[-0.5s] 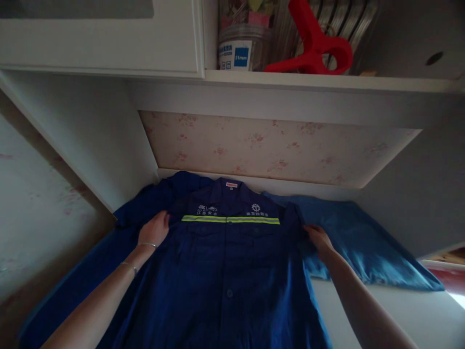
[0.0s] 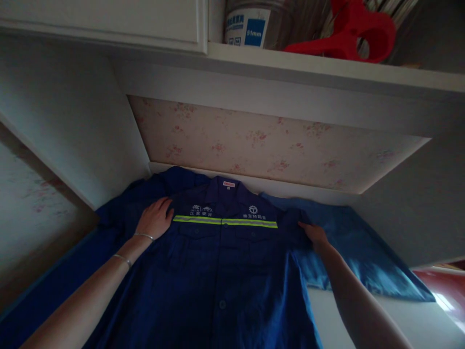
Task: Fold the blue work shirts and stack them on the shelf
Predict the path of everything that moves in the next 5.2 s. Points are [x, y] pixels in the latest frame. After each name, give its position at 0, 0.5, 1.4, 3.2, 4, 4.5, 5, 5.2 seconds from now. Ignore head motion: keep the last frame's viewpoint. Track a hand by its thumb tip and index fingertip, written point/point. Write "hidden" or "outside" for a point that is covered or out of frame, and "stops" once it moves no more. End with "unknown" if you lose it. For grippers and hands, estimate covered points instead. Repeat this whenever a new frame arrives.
navy work shirt with thin stripe: [224, 273] [225, 272] [222, 287] [221, 308] [239, 291] [251, 279] stops
left hand: [171, 210]/[171, 201] [175, 212]/[173, 204] [141, 224]/[136, 227] outside unknown
right hand: [297, 223]/[299, 226] [288, 219]/[290, 210] [305, 231]/[316, 230] unknown

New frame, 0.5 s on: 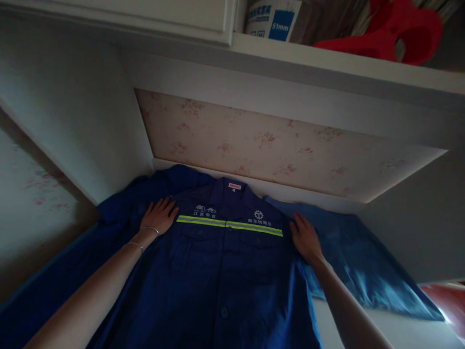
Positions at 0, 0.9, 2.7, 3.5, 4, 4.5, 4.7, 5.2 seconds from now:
navy work shirt with thin stripe: [225, 276] [222, 291] [221, 314] [241, 298] [255, 287] [254, 288] [256, 289] [277, 304]
left hand: [177, 211]/[175, 203] [142, 222]/[136, 225] outside unknown
right hand: [293, 224]/[294, 215] [309, 238]/[320, 237] unknown

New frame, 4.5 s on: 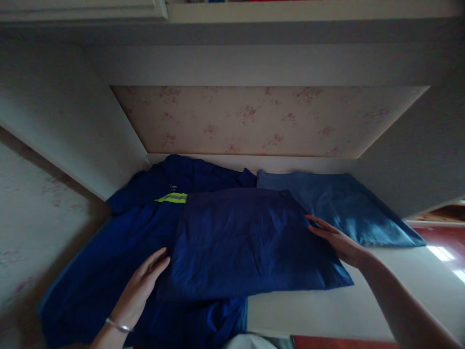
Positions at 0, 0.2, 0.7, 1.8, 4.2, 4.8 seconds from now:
navy work shirt with thin stripe: [251, 242] [252, 242] [270, 250] [342, 198] stops
royal blue work shirt with wide stripe: [120, 257] [120, 257] [120, 257] [120, 257] [224, 259] [224, 245]
left hand: [169, 254]/[167, 246] [175, 266]/[171, 254] [201, 251]/[203, 249] [268, 260]/[261, 240] outside [146, 196]/[144, 197]
right hand: [308, 225]/[304, 215] [304, 233]/[299, 218] [323, 237]/[320, 218] [326, 208]/[322, 199] unknown

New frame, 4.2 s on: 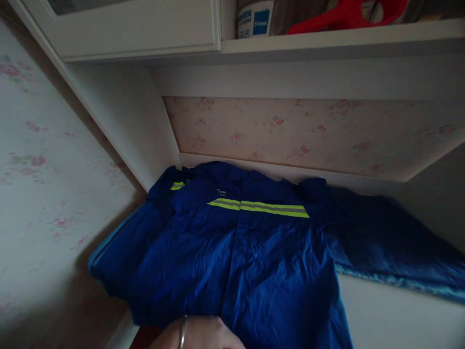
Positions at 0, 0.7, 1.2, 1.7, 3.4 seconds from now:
royal blue work shirt with wide stripe: [236, 257] [236, 249] [236, 232] [236, 229] [231, 254]
left hand: outside [175, 188]/[173, 189] [211, 164]/[210, 163] [228, 163]/[229, 162] [158, 193]/[152, 192]

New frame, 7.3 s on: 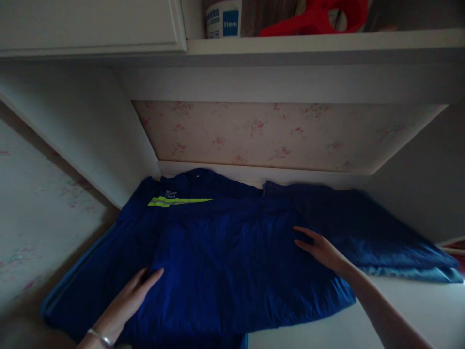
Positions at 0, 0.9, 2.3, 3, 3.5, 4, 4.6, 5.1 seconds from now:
royal blue work shirt with wide stripe: [240, 267] [353, 222] stops
royal blue work shirt with wide stripe: [127, 252] [127, 252] [165, 268] [237, 274] [237, 274] [238, 259] stops
left hand: [162, 266]/[160, 266] [274, 251]/[268, 235] [256, 326]/[262, 306] unknown
right hand: [295, 240]/[291, 227] [369, 213]/[369, 200] [269, 157]/[269, 153] [287, 242]/[289, 226] [271, 264]/[267, 249] [270, 264]/[267, 248] [271, 258]/[266, 249] [291, 195]/[290, 191]

